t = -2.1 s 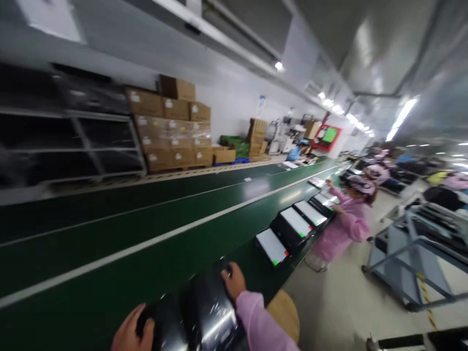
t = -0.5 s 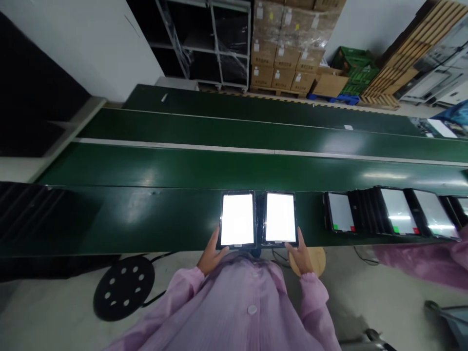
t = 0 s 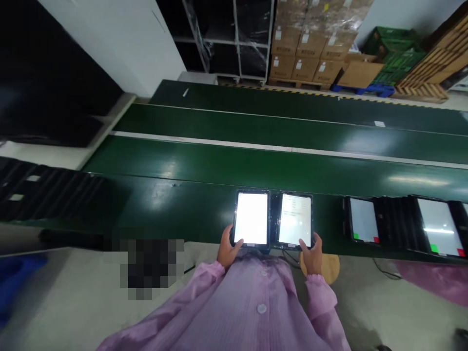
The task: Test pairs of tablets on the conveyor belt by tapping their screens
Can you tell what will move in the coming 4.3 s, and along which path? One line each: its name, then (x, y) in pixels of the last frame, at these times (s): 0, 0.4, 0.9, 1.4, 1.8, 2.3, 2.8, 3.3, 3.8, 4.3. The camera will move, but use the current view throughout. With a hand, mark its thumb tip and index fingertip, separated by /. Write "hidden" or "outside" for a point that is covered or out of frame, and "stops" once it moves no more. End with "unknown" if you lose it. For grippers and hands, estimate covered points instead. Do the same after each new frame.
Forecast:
left hand: (240, 238)/(231, 225) (241, 226)/(232, 219) (237, 223)/(233, 219) (253, 224)/(237, 207) (260, 227)/(245, 208) (243, 225)/(229, 212) (241, 231)/(233, 219) (231, 235)/(232, 224) stops
right hand: (301, 238)/(313, 232) (301, 231)/(313, 231) (304, 232)/(314, 229) (306, 224)/(319, 220) (310, 227)/(321, 222) (304, 226)/(316, 222) (306, 231)/(317, 227) (309, 236)/(318, 232) (307, 235)/(316, 232) (309, 232)/(317, 227)

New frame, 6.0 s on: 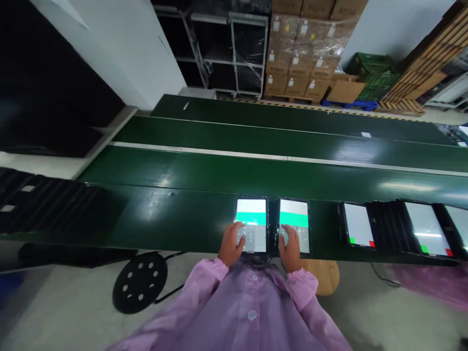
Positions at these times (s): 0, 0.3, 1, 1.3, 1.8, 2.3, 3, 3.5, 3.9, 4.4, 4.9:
left hand: (242, 236)/(244, 225) (252, 230)/(260, 221) (232, 233)/(238, 223) (232, 238)/(239, 227) (232, 234)/(233, 222) (233, 224)/(233, 219) (283, 238)/(288, 227) (257, 228)/(256, 217) (238, 219)/(237, 210) (234, 221)/(231, 212) (232, 225)/(232, 220)
right hand: (281, 235)/(282, 226) (262, 230)/(262, 220) (257, 235)/(257, 225) (245, 237)/(244, 226) (257, 229)/(258, 219) (287, 238)/(290, 229) (293, 237)/(293, 225) (302, 230)/(302, 221) (302, 231)/(302, 222) (289, 226)/(289, 217) (297, 223)/(300, 214)

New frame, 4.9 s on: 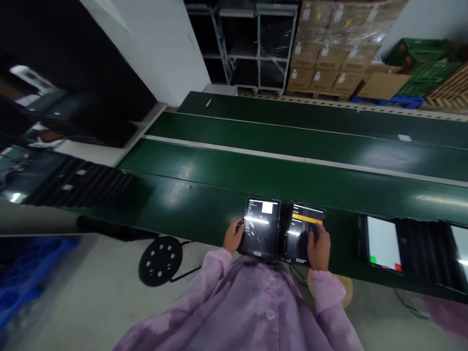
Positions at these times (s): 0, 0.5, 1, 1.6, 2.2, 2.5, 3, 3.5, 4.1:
black tablet: (260, 228) (260, 228) (259, 228) (260, 229) (260, 229) (260, 229) (260, 229) (259, 228) (294, 236)
left hand: (242, 225)/(242, 219) (241, 225)/(242, 220) (245, 225)/(242, 220) (251, 216)/(251, 207) (247, 227)/(248, 216) (248, 226)/(249, 215) (247, 224)/(248, 214) (243, 226)/(243, 221) (280, 234)/(275, 222)
right hand: (310, 232)/(314, 223) (323, 248)/(322, 242) (324, 248)/(322, 243) (313, 240)/(323, 234) (295, 226)/(300, 214) (294, 233)/(300, 222) (294, 233)/(299, 223) (282, 233)/(289, 221) (305, 239)/(316, 231)

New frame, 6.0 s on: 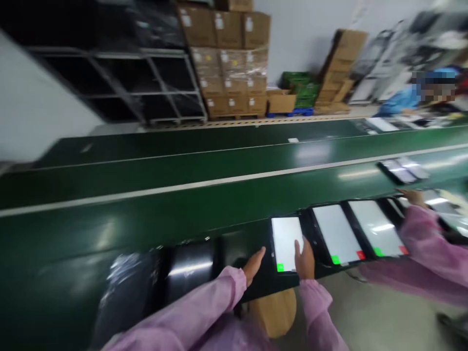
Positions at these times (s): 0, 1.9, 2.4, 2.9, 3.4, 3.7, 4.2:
black tablet: (287, 244) hidden hidden (278, 248) stops
black tablet: (128, 295) hidden hidden (143, 291) stops

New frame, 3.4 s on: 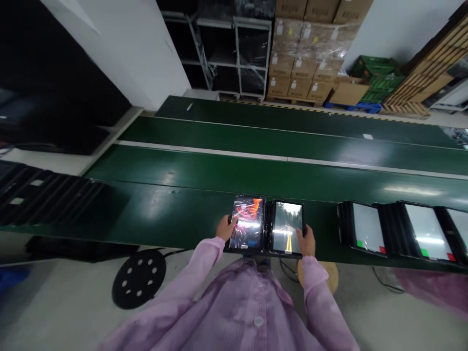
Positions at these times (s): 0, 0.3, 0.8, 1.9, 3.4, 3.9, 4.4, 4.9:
left hand: (236, 218)/(233, 218) (235, 240)/(230, 228) (234, 246)/(230, 232) (235, 246)/(229, 232) (235, 246)/(229, 233) (242, 234)/(236, 226) (236, 230)/(232, 232) (233, 234)/(229, 230)
right hand: (297, 229)/(304, 225) (295, 247)/(304, 237) (294, 251)/(304, 241) (296, 239)/(308, 236) (295, 251)/(306, 242) unknown

